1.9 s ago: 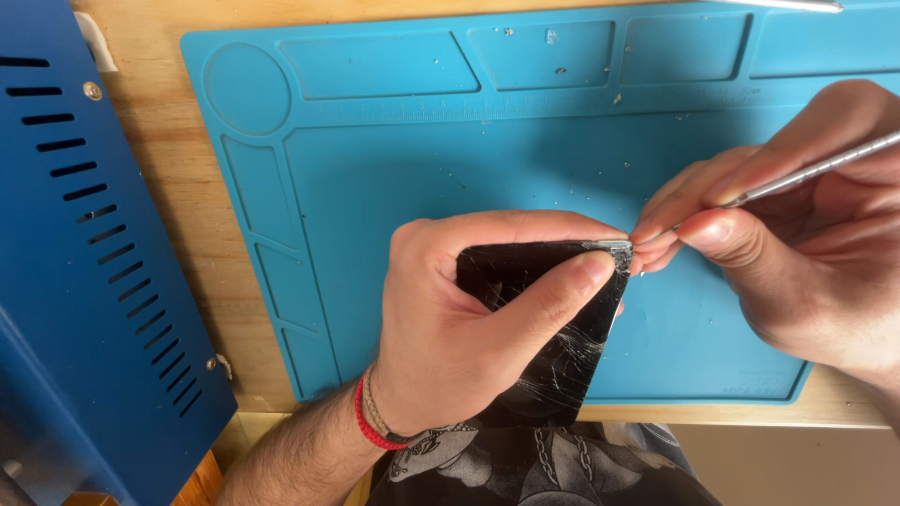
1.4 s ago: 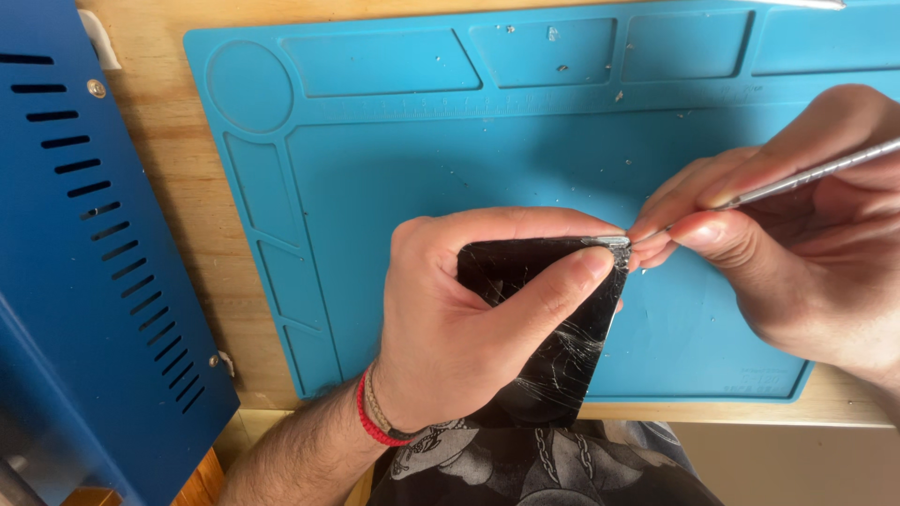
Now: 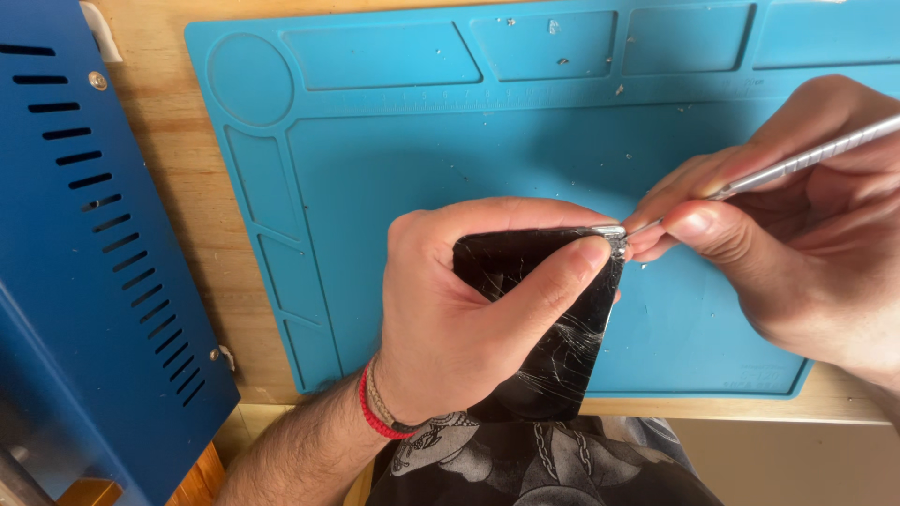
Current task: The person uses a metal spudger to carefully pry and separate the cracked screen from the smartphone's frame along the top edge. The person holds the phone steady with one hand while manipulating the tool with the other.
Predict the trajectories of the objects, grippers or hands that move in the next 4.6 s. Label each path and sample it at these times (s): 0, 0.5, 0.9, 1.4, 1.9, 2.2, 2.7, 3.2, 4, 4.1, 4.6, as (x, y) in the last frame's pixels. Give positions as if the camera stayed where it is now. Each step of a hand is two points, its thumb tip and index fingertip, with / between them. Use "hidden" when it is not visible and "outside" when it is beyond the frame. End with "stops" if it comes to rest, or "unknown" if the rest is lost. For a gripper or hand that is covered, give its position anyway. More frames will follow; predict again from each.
black smartphone with cracked screen: (541, 339) (542, 342) (536, 345) (531, 346) stops
silver scalpel-like metal pry tool: (813, 156) (814, 154) (818, 162) (768, 174) (762, 170) (757, 178) (772, 185) (771, 189) (771, 185) (774, 182) (773, 191)
left hand: (601, 242)/(613, 228) (601, 251)/(611, 235) (607, 269)/(620, 260) (608, 295)/(623, 299) (607, 296)/(618, 305) (603, 296)/(619, 301) (605, 298)/(622, 300) (605, 294)/(618, 305) stops
right hand: (689, 216)/(733, 186) (677, 227)/(723, 197) (695, 243)/(714, 203) (669, 276)/(674, 237) (670, 266)/(667, 251) (665, 270)/(663, 251) (668, 277)/(657, 261) (667, 273)/(665, 254) (673, 276)/(670, 260) (683, 270)/(682, 252) (677, 273)/(673, 256)

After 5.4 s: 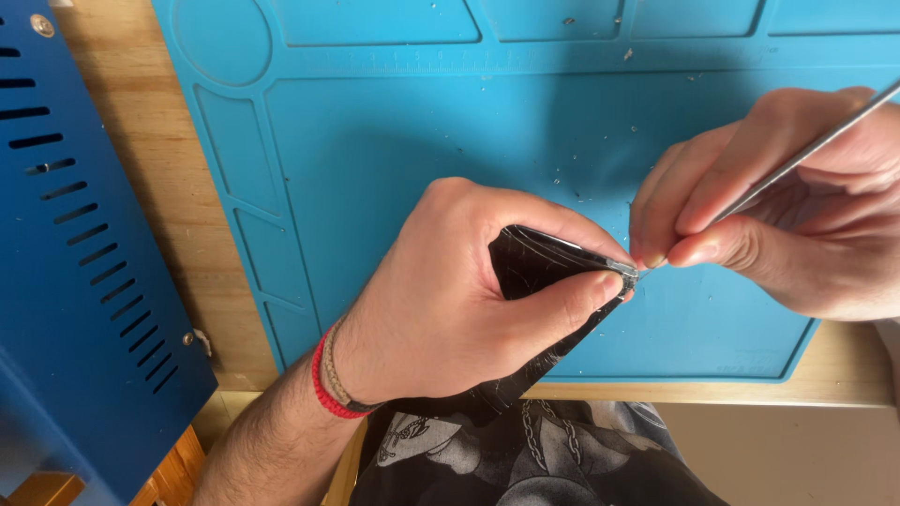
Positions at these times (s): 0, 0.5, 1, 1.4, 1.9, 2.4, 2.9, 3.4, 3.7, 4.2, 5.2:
silver scalpel-like metal pry tool: (804, 153) (814, 151) (809, 141) (808, 139) (828, 129) (842, 129) (830, 145) (823, 141) (822, 137) stops
left hand: (618, 278)/(632, 282) (622, 270)/(632, 275) (620, 258)/(635, 273) (620, 261)/(636, 272) (620, 261)/(632, 278) (617, 236)/(628, 222) stops
right hand: (698, 246)/(698, 227) (703, 243)/(705, 220) (684, 236)/(703, 205) (685, 240)/(699, 209) (713, 224)/(731, 194) (716, 208)/(746, 162) (708, 203)/(739, 167) (702, 203)/(736, 162) (711, 204)/(730, 164) (704, 205)/(723, 172) (710, 203)/(732, 167)

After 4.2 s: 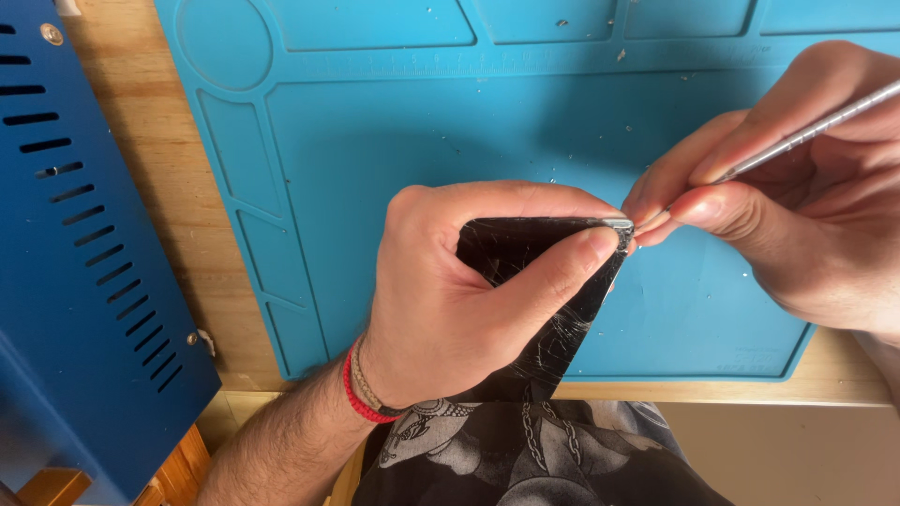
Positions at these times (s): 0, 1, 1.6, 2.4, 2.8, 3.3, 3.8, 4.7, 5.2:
black smartphone with cracked screen: (533, 319) (537, 318) (537, 318) (542, 320) (539, 319) (536, 321) (536, 324) (536, 355) (511, 375)
silver scalpel-like metal pry tool: (807, 135) (812, 132) (814, 137) (841, 118) (839, 130) (830, 137) (815, 198) (788, 308) (825, 187)
left hand: (610, 234)/(621, 220) (613, 234)/(619, 220) (609, 230)/(614, 215) (618, 229)/(619, 220) (614, 228)/(618, 216) (612, 230)/(613, 217) (615, 231)/(615, 222) (633, 256)/(629, 235) (603, 270)/(608, 254)
right hand: (696, 205)/(715, 172) (702, 202)/(723, 167) (677, 203)/(718, 175) (692, 208)/(739, 166) (699, 212)/(734, 172) (676, 215)/(728, 179) (783, 170)/(724, 134) (659, 235)/(654, 235) (684, 66)/(708, 77)

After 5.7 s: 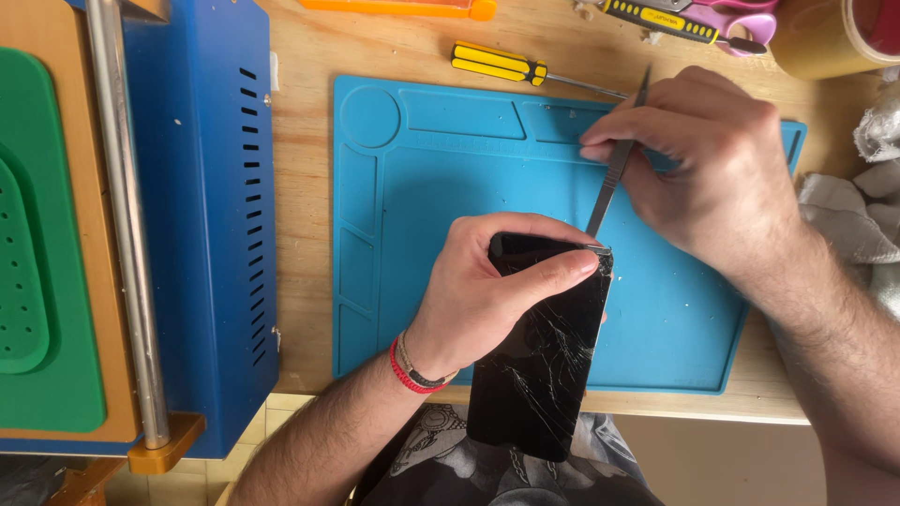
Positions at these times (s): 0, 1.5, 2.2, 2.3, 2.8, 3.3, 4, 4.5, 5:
black smartphone with cracked screen: (539, 344) (553, 330) (553, 318) stops
silver scalpel-like metal pry tool: (619, 156) (741, 211) (764, 178) (769, 197) (761, 194) (750, 197) (751, 199) (749, 189) (748, 191)
left hand: (597, 259)/(599, 252) (615, 262)/(615, 262) (607, 250)/(608, 249) stops
right hand: (633, 129)/(592, 144) (657, 221)/(666, 197) (687, 227)/(678, 202) (688, 238)/(675, 225) (655, 234)/(671, 223) (662, 235)/(682, 221) (650, 240)/(674, 225) (653, 239)/(676, 224) (644, 246)/(671, 230)

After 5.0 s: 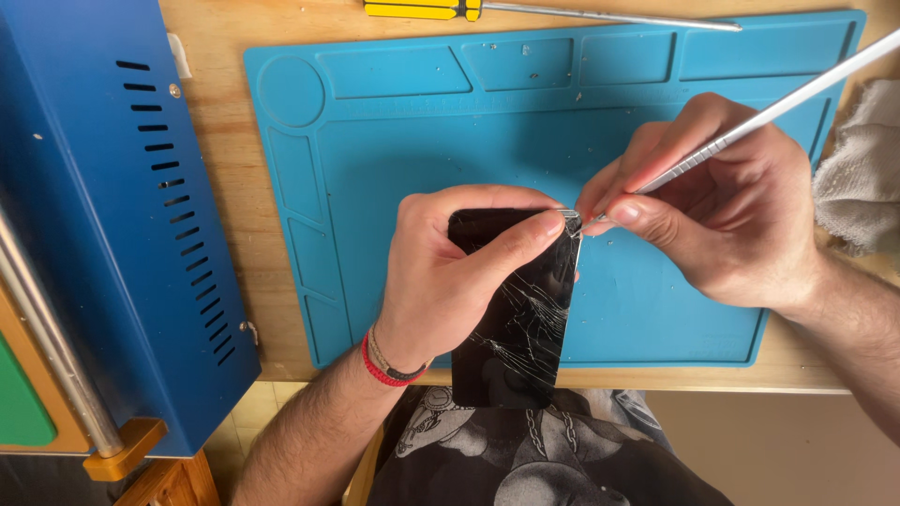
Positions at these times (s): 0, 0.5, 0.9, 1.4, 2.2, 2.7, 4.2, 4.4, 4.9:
black smartphone with cracked screen: (512, 306) (511, 305) (509, 310) (504, 314) (499, 321) (501, 317) stops
silver scalpel-like metal pry tool: (745, 126) (743, 128) (740, 121) (729, 122) (624, 178) (751, 175) (757, 151) (762, 144) (764, 146)
left hand: (561, 221)/(569, 214) (561, 221)/(569, 214) (563, 225)/(570, 224) (567, 236)/(572, 232) (570, 241)/(579, 244) (570, 239)/(581, 243) (577, 240)/(585, 174) (571, 234)/(527, 231) (577, 237)/(554, 192)
right hand: (615, 212)/(646, 188) (618, 210)/(648, 185) (621, 220)/(642, 195) (636, 213)/(656, 185) (584, 123)/(586, 133) (669, 141)/(667, 128) (642, 152)/(632, 154) (675, 143)/(659, 149) (679, 137)/(668, 143)

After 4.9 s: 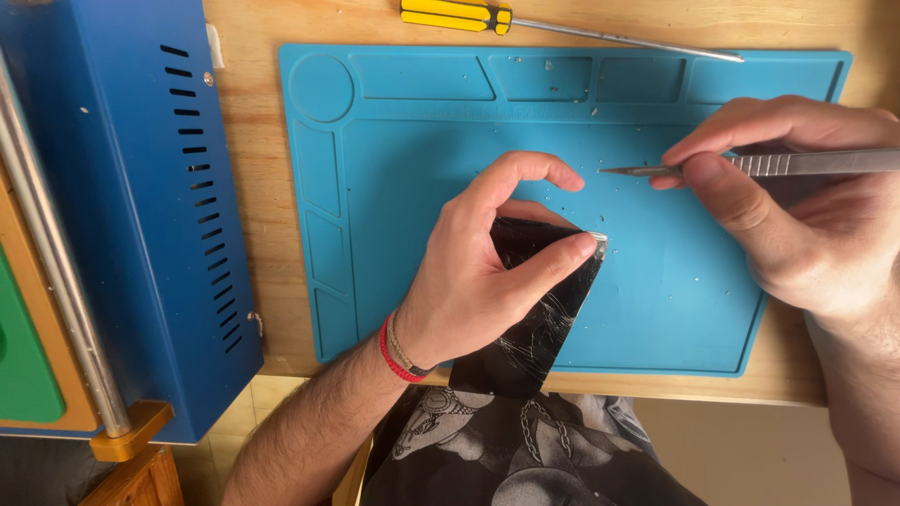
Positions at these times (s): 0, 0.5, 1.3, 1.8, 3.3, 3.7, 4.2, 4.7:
black smartphone with cracked screen: (523, 311) (524, 311) (532, 297) stops
silver scalpel-like metal pry tool: (766, 164) (743, 218) (745, 161) (727, 185) (730, 171) (732, 169) (731, 172) (731, 177)
left hand: (593, 240)/(573, 198) (598, 249)/(565, 250) (581, 222)/(570, 222) (570, 208)/(568, 223) stops
right hand: (690, 152)/(678, 158) (647, 224)/(633, 223) (648, 205)/(656, 190) (624, 210)/(653, 197) (631, 197)/(669, 181) (633, 195)/(674, 181) (630, 198)/(671, 181) (628, 203)/(667, 188)

